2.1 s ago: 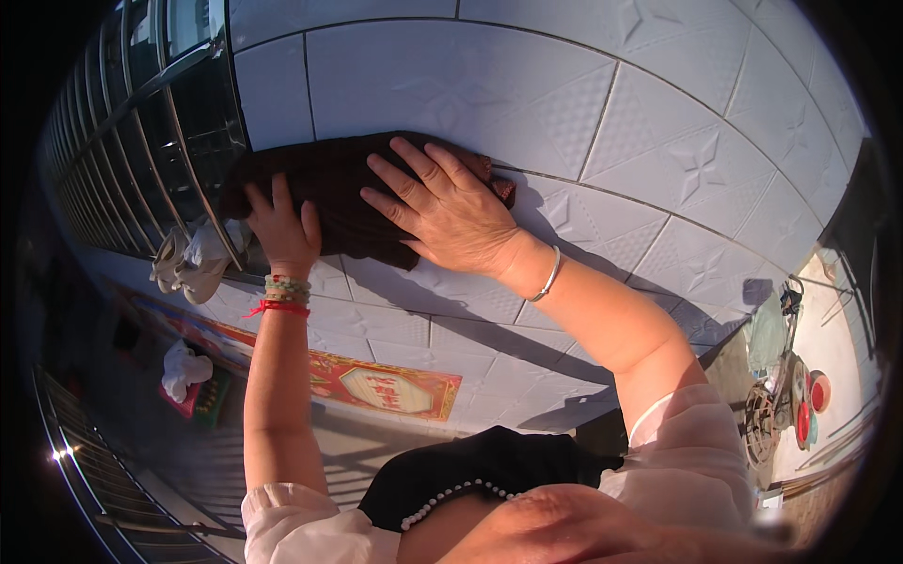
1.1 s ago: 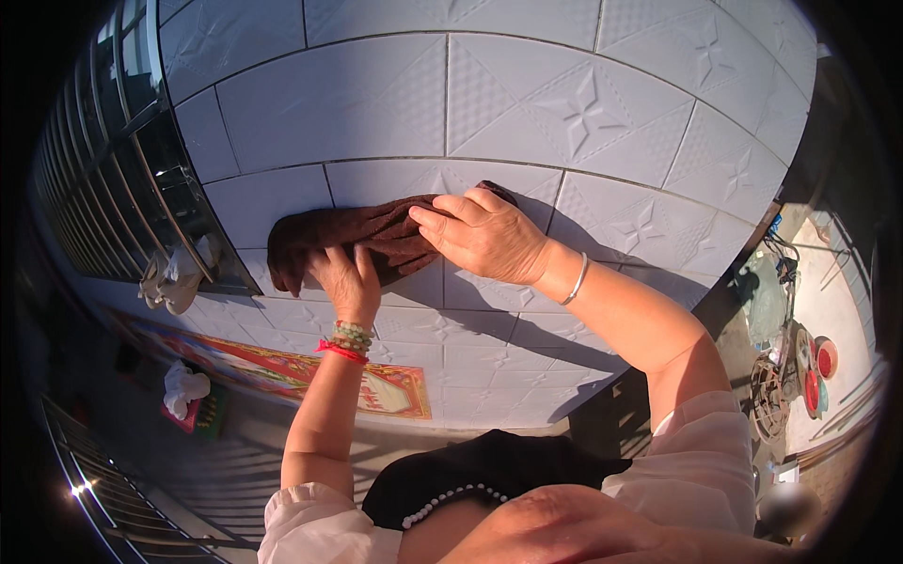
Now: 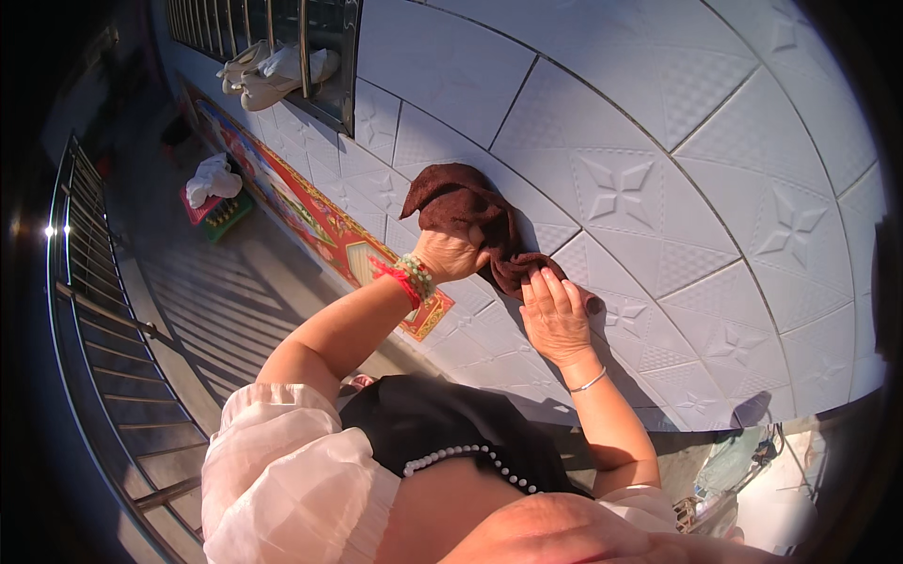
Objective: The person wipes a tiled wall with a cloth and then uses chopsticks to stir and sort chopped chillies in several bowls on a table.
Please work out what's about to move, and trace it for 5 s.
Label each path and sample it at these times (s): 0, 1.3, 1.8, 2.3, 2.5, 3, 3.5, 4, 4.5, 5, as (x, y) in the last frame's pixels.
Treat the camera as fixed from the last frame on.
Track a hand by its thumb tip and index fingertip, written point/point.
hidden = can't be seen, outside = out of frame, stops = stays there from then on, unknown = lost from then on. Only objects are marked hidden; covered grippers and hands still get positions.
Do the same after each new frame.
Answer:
dark brown cloth: (487, 237) (663, 47) (461, 183) (500, 275) (589, 265) (817, 190) (647, 270) (534, 317) (701, 205) (711, 74)
left hand: (492, 246)/(489, 216) outside (431, 178)/(415, 156) (486, 276)/(469, 261) (577, 270)/(580, 232) (827, 215)/(860, 170) (642, 289)/(674, 266) (529, 322)/(533, 305) (675, 189)/(712, 180) (670, 32)/outside
right hand: (525, 307)/(525, 279) (710, 138)/(726, 70) (514, 231)/(498, 195) (549, 326)/(541, 304) (643, 333)/(644, 315) (804, 263)/(861, 244) (652, 314)/(677, 302) (555, 348)/(556, 337) (749, 288)/(761, 270) (731, 156)/(759, 98)

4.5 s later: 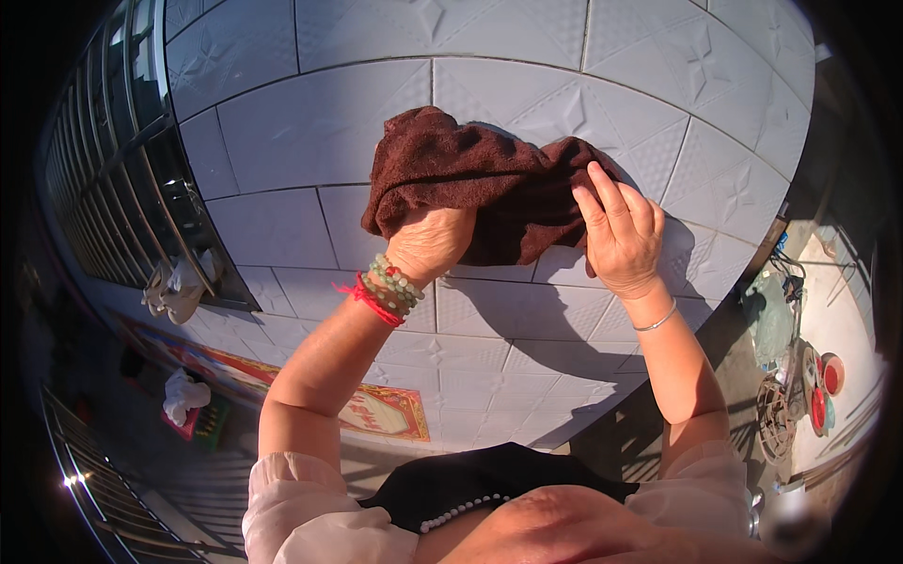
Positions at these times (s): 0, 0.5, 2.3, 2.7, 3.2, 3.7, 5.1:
dark brown cloth: (494, 188) (412, 96) (498, 153) (466, 287) (439, 358) (388, 86) (392, 319)
left hand: (469, 193)/(488, 162) (371, 93)/(346, 53) (482, 129)/(455, 57) (444, 282)/(442, 236) (409, 357)/(427, 341) (299, 32)/outside (351, 318)/(324, 290)
right hand: (589, 206)/(583, 185) (472, 136)/(442, 79) (556, 124)/(547, 74) (503, 289)/(494, 261) (477, 365)/(461, 355) (458, 44)/(432, 2) (430, 326)/(409, 312)

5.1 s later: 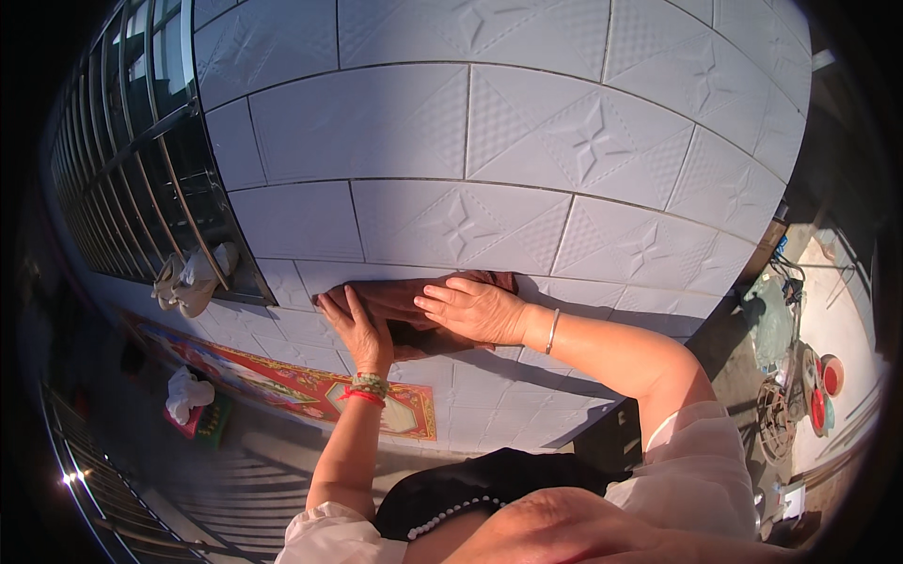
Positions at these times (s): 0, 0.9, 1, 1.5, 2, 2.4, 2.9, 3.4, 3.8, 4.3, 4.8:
dark brown cloth: (412, 313) (504, 272) (496, 297) (480, 368) (513, 161) (497, 150) (470, 290) (452, 351) (432, 197) (350, 187) (364, 318)
left hand: (370, 313)/(345, 285) (487, 280)/(489, 230) (479, 306)/(487, 266) (463, 379)/(472, 360) (450, 125)/(453, 72) (479, 130)/(467, 60) (458, 291)/(457, 254) (432, 354)/(434, 328) (394, 164)/(390, 115) (293, 153)/(273, 110) (331, 313)/(303, 284)
right hand: (450, 319)/(430, 306) (544, 290)/(529, 265) (526, 321)/(514, 300) (501, 387)/(497, 379) (587, 144)/(574, 121) (553, 161)/(543, 111) (491, 312)/(489, 284) (482, 362)/(477, 353) (520, 178)/(505, 161) (388, 207)/(358, 171) (394, 330)/(373, 315)

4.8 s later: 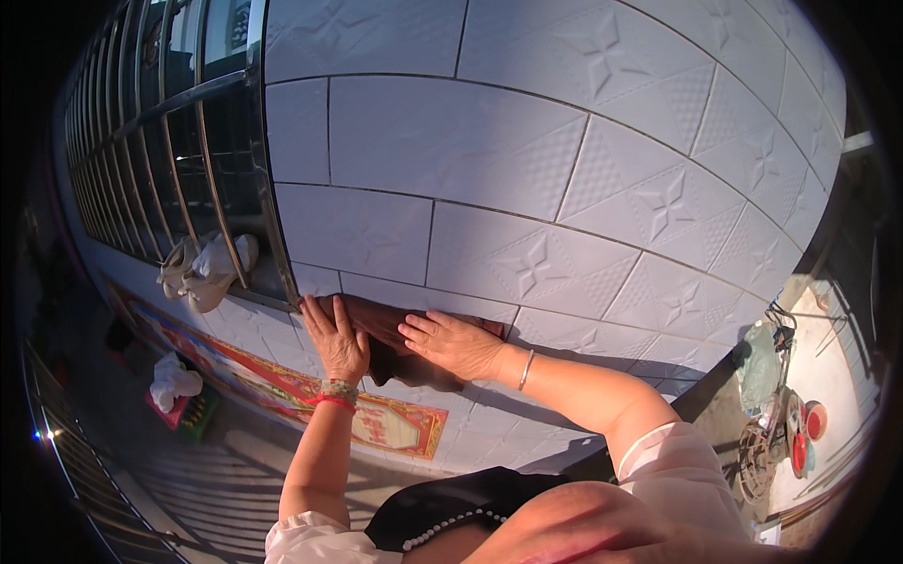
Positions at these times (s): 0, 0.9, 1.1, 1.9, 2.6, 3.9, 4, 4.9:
dark brown cloth: (398, 338) (601, 183) (596, 257) (493, 384) (499, 159) (464, 381) (484, 365) (518, 309)
left hand: (359, 328)/(335, 295) (566, 97)/(557, 38) (580, 218)/(599, 173) (471, 380)/(477, 360) (414, 58)/(444, 29) (428, 367)/(398, 339) (439, 342)/(409, 312) (504, 303)/(510, 254)
right hand: (431, 355)/(410, 337) (689, 164)/(682, 136) (616, 279)/(624, 236) (526, 396)/(522, 390) (557, 115)/(549, 88) (512, 382)/(503, 373) (532, 360)/(525, 350) (569, 322)/(565, 307)

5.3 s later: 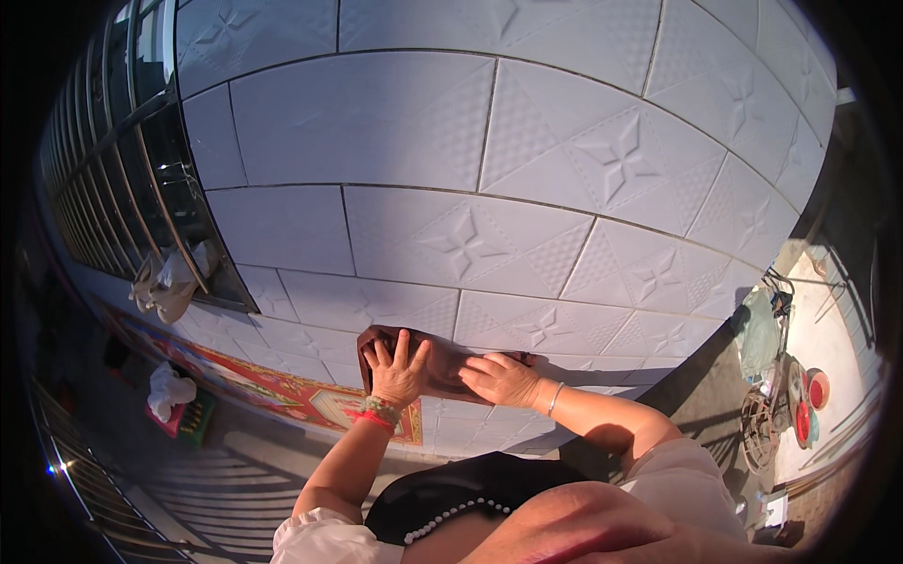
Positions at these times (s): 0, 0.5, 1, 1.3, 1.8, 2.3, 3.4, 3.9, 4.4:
dark brown cloth: (442, 367) (430, 340) (401, 146) (340, 185) (347, 335) (394, 362) (472, 321) (441, 377) (480, 278)
left hand: (422, 364)/(430, 341) (404, 324)/(380, 293) (391, 55)/outside (313, 127)/(281, 71) (321, 316)/(281, 292) (372, 348)/(331, 327) (466, 314)/(480, 276) (427, 377)/(433, 355) (452, 237)/(456, 189)
right hand: (478, 384)/(467, 375) (464, 335)/(462, 328) (493, 117)/(485, 70) (399, 181)/(381, 144) (371, 341)/(352, 326) (426, 369)/(414, 360) (525, 345)/(517, 333) (475, 397)/(469, 388) (566, 275)/(549, 257)

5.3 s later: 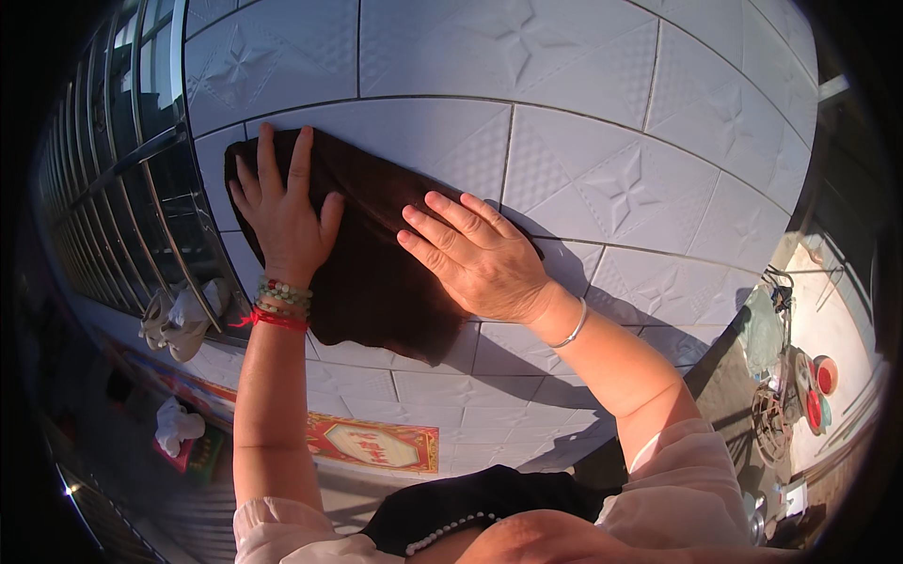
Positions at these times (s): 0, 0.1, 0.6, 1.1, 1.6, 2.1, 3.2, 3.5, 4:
dark brown cloth: (374, 247) (359, 274) (386, 390) (468, 357) (550, 210) (483, 354) (511, 178) (419, 199) (344, 332)
left hand: (335, 190)/(310, 128) (320, 227)/(289, 175) (360, 377)/(322, 358) (437, 320)/(392, 287) (536, 145)/(525, 73) (464, 342)/(468, 306) (492, 97)/(511, 30) (384, 121)/(378, 53) (305, 305)/(268, 268)
right hand: (437, 258)/(409, 231) (417, 291)/(391, 264) (423, 396)/(407, 388) (525, 349)/(514, 337) (615, 191)/(613, 166) (526, 363)/(522, 350) (624, 155)/(618, 122) (504, 188)/(494, 150) (386, 337)/(370, 318)

